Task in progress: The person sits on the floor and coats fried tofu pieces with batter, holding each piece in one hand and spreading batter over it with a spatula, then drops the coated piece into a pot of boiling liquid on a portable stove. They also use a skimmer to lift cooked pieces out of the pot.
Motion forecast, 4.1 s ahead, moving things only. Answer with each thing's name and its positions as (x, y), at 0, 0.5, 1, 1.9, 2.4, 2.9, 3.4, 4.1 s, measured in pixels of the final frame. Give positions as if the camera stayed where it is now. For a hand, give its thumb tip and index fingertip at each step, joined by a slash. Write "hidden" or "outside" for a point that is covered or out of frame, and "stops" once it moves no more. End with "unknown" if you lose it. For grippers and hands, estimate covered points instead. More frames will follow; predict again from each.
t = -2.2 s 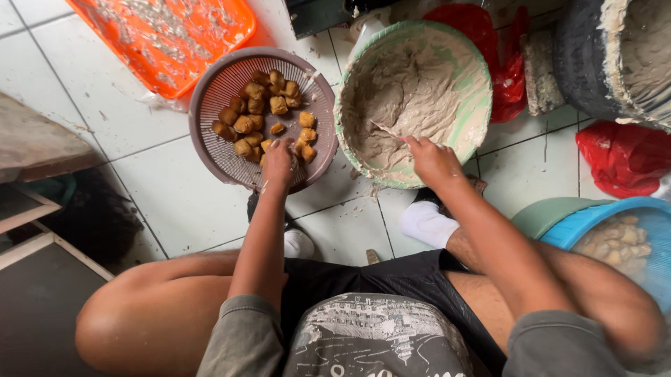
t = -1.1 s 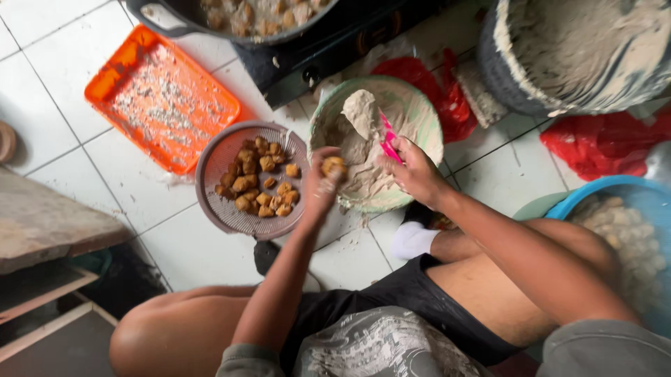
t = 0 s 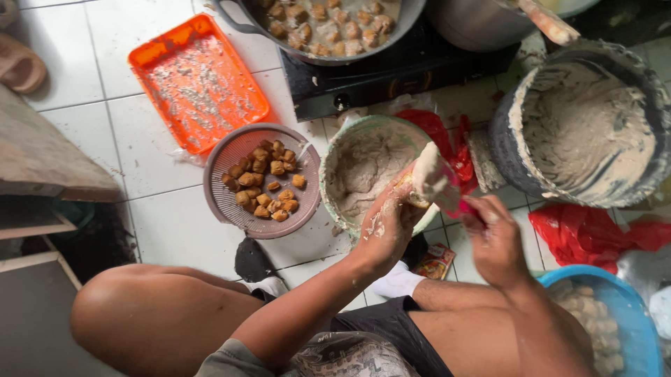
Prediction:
pink spatula: (451, 195) (446, 190) (422, 206) (427, 189) (370, 214) (347, 216) (427, 193) (450, 186)
fried tofu piece: (416, 193) (412, 181) (385, 184) hidden hidden hidden hidden hidden
left hand: (406, 184)/(420, 159) (412, 206)/(412, 155) (399, 202)/(394, 168) (325, 50)/(308, 13) (246, 183)/(242, 162) (249, 182)/(245, 163) (292, 188)/(284, 179) (416, 215)/(421, 218)
right hand: (466, 212)/(463, 200) (460, 216)/(455, 206) (450, 223)/(452, 211) (442, 215)/(438, 221) (378, 219)/(368, 211) (349, 220)/(342, 216) (427, 212)/(424, 212) (432, 222)/(432, 211)

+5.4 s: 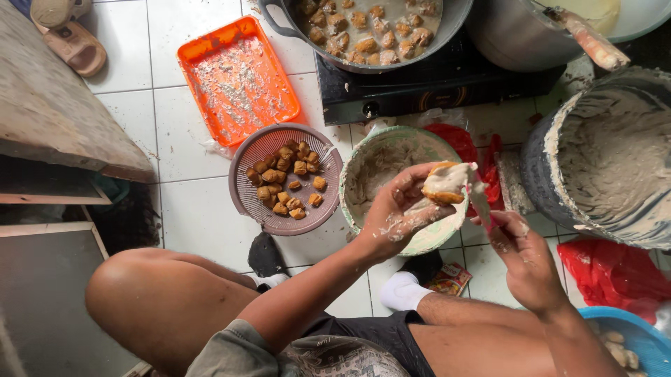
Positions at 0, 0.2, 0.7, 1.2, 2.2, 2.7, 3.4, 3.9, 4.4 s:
pink spatula: (480, 199) (458, 206) (479, 197) (476, 203) (381, 235) (458, 221) (474, 209) (480, 212) (486, 202)
fried tofu piece: (445, 183) (434, 186) (386, 126) hidden hidden hidden hidden hidden hidden
fried tofu piece: hidden hidden hidden hidden hidden hidden (447, 232) (426, 190) (445, 193)
left hand: (444, 213)/(442, 168) (442, 208)/(435, 172) (389, 142)/(386, 112) (371, 48)/(355, 22) (286, 168)/(282, 153) (285, 202)/(290, 188) (451, 227)/(441, 238) (430, 184)/(432, 186) (434, 181)/(448, 158)
right hand: (491, 233)/(481, 223) (472, 242)/(460, 230) (492, 233)/(476, 228) (480, 231)/(469, 231) (386, 242)/(383, 240) (465, 230)/(459, 234) (459, 237)/(466, 219) (486, 226)/(470, 226) (501, 223)/(500, 210)

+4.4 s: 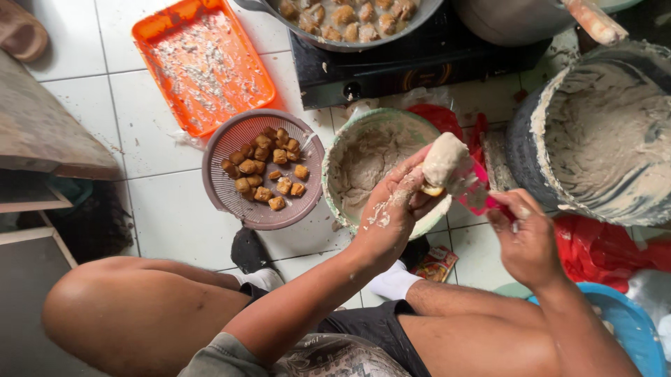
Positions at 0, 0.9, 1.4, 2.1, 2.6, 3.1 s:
pink spatula: (474, 188) (459, 192) (459, 183) (428, 196) (385, 224) (364, 216)
fried tofu piece: (433, 184) (430, 169) (363, 124) hidden hidden hidden
left hand: (422, 172)/(436, 146) (430, 194)/(428, 141) (380, 126)/(375, 85) (273, 143)/(272, 121) (251, 172)/(250, 157) (252, 160)/(249, 156)
right hand: (489, 210)/(488, 197) (471, 225)/(460, 211) (476, 213)/(466, 211) (445, 221)/(438, 213) (401, 228)/(391, 221) (366, 225)/(360, 225)

